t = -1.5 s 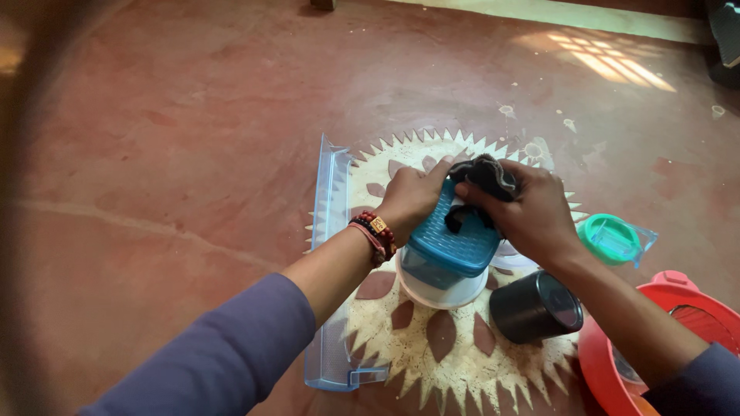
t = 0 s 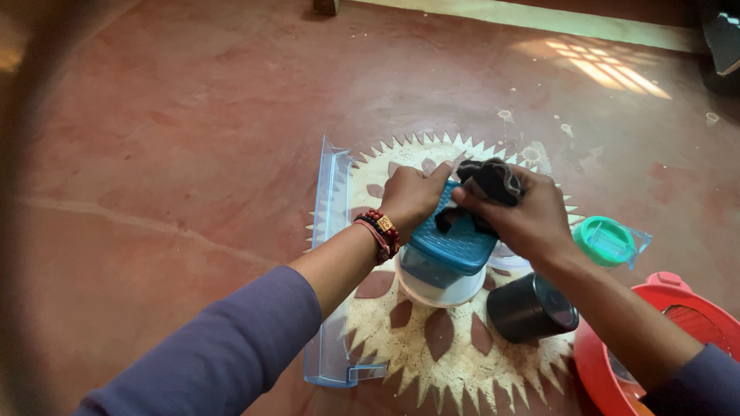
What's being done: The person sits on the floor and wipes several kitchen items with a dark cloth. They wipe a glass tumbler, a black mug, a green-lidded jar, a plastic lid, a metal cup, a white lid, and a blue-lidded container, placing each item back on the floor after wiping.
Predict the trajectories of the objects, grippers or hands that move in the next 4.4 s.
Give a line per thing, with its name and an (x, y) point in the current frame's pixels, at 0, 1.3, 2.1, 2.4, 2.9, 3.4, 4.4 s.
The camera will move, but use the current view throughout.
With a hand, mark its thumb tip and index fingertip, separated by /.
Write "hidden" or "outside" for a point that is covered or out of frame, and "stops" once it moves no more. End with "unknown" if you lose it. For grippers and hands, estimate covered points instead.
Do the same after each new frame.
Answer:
dark striped cloth: (487, 188) (492, 228) (478, 206) (489, 217) (500, 211) (488, 198) (470, 216)
blue-lidded container: (450, 239) (444, 240) (443, 236) (445, 239) (442, 240) (439, 236) (438, 202)
left hand: (451, 165)/(437, 198) (438, 168)/(428, 210) (411, 182)/(416, 199) (412, 178)/(418, 199) (455, 182)/(452, 177) (456, 172)/(451, 184) (430, 146)/(421, 176)
right hand: (457, 196)/(469, 187) (467, 233)/(479, 230) (450, 224)/(464, 219) (461, 221)/(468, 238) (474, 226)/(487, 223) (470, 208)/(466, 209) (436, 235)/(437, 237)

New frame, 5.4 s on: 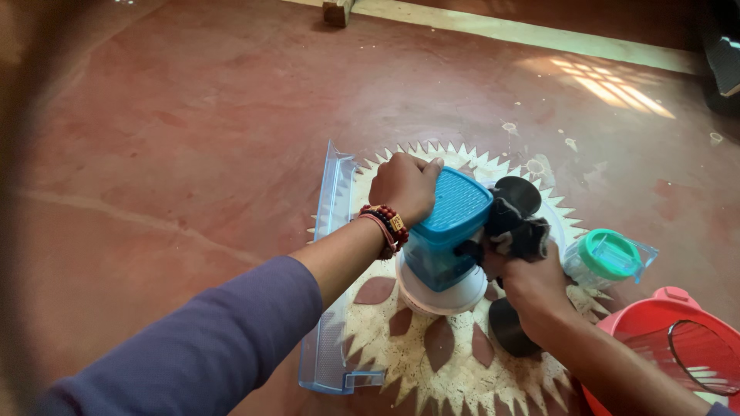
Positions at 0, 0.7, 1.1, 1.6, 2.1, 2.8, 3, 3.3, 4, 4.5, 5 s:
dark striped cloth: (512, 229) (510, 194) (474, 208) (471, 202) (497, 218) (481, 219) (484, 220) (484, 218) (485, 217) (481, 218) (489, 225)
blue-lidded container: (447, 225) (459, 253) (447, 258) stops
left hand: (441, 163)/(435, 181) (460, 200)/(462, 202) (441, 189)/(440, 212) (441, 190)/(438, 212) (449, 179)/(436, 224) (449, 183)/(441, 217) (448, 184)/(441, 217) (450, 183)/(442, 215) (446, 183)/(433, 206) stops
right hand: (486, 254)/(488, 244) (490, 221)/(494, 215) (472, 212)/(462, 230) (456, 212)/(460, 202) (481, 229)/(484, 236) (462, 213)/(467, 239) (469, 215)/(486, 252) (469, 226)/(469, 230) (469, 226)/(491, 241) (467, 226)/(482, 227) (480, 205)/(507, 254)

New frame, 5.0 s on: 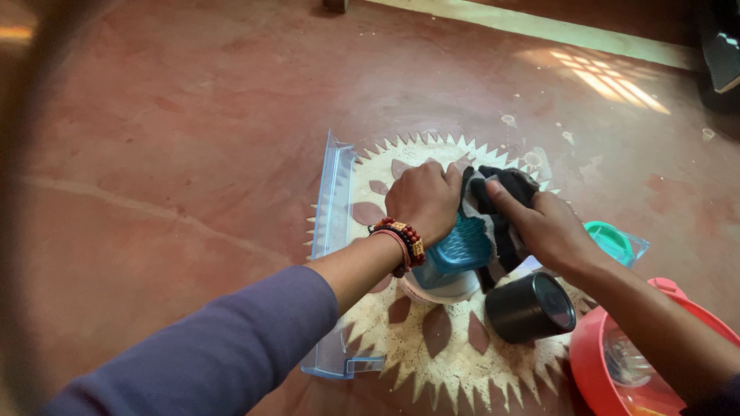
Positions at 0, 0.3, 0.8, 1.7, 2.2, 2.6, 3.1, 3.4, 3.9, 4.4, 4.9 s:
dark striped cloth: (496, 210) (492, 199) (495, 202) (495, 195) (496, 195) (494, 170) (452, 129) (440, 140) (436, 148) (414, 110) (352, 166)
blue-lidded container: (452, 243) (454, 244) (454, 242) (458, 242) (452, 232) (441, 208) (412, 161) (406, 163) (406, 168) (397, 163) (411, 168)
left hand: (455, 165)/(439, 188) (455, 165)/(440, 187) (457, 165)/(441, 185) (457, 166)/(441, 187) (448, 173)/(425, 195) (433, 160)/(427, 168) (405, 123)/(408, 137) (402, 132)/(402, 146) (403, 142)/(398, 160) (393, 131)/(392, 143) (332, 203)/(326, 194)
right hand: (488, 190)/(512, 239) (483, 198)/(508, 213) (482, 199)/(506, 225) (480, 195)/(501, 206) (482, 196)/(499, 202) (485, 167)/(487, 166) (446, 128)/(464, 124) (434, 138)/(453, 136) (434, 148)/(452, 144) (417, 112)/(428, 110) (354, 161)/(356, 166)

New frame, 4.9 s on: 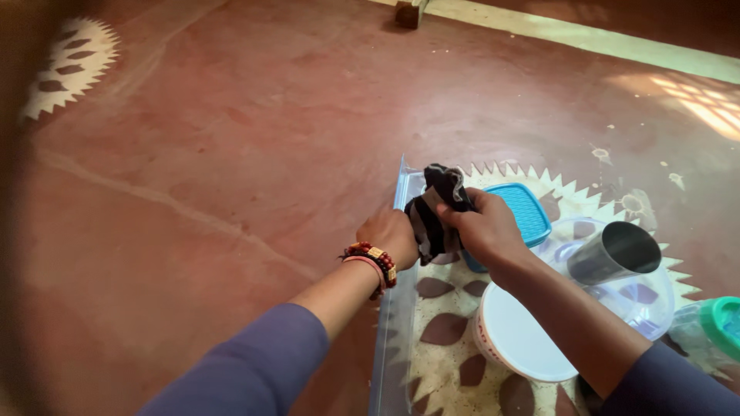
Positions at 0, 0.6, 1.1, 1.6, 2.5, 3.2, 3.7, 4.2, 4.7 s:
dark striped cloth: (437, 210) (437, 224) (583, 170) (609, 233) (591, 237) (600, 309) (582, 329) (657, 275) (678, 313)
long clear blue plastic shelf: (395, 303) (390, 264) (486, 264) (542, 293) (558, 313) (552, 302) (547, 289) (590, 276) (636, 271)
left hand: (404, 245)/(397, 232) (377, 209)/(371, 195) (473, 216)/(468, 188) (540, 244)/(536, 228) (567, 238)/(541, 217) (560, 229)/(530, 205) (553, 221)/(526, 204) (606, 172)/(618, 194) (672, 210)/(579, 192)
right hand: (440, 206)/(440, 210) (440, 215)/(438, 215) (600, 168)/(585, 154) (625, 231)/(617, 217) (595, 256)/(599, 216) (589, 331)/(595, 274) (583, 341)/(576, 293) (656, 231)/(622, 218) (681, 243)/(655, 229)

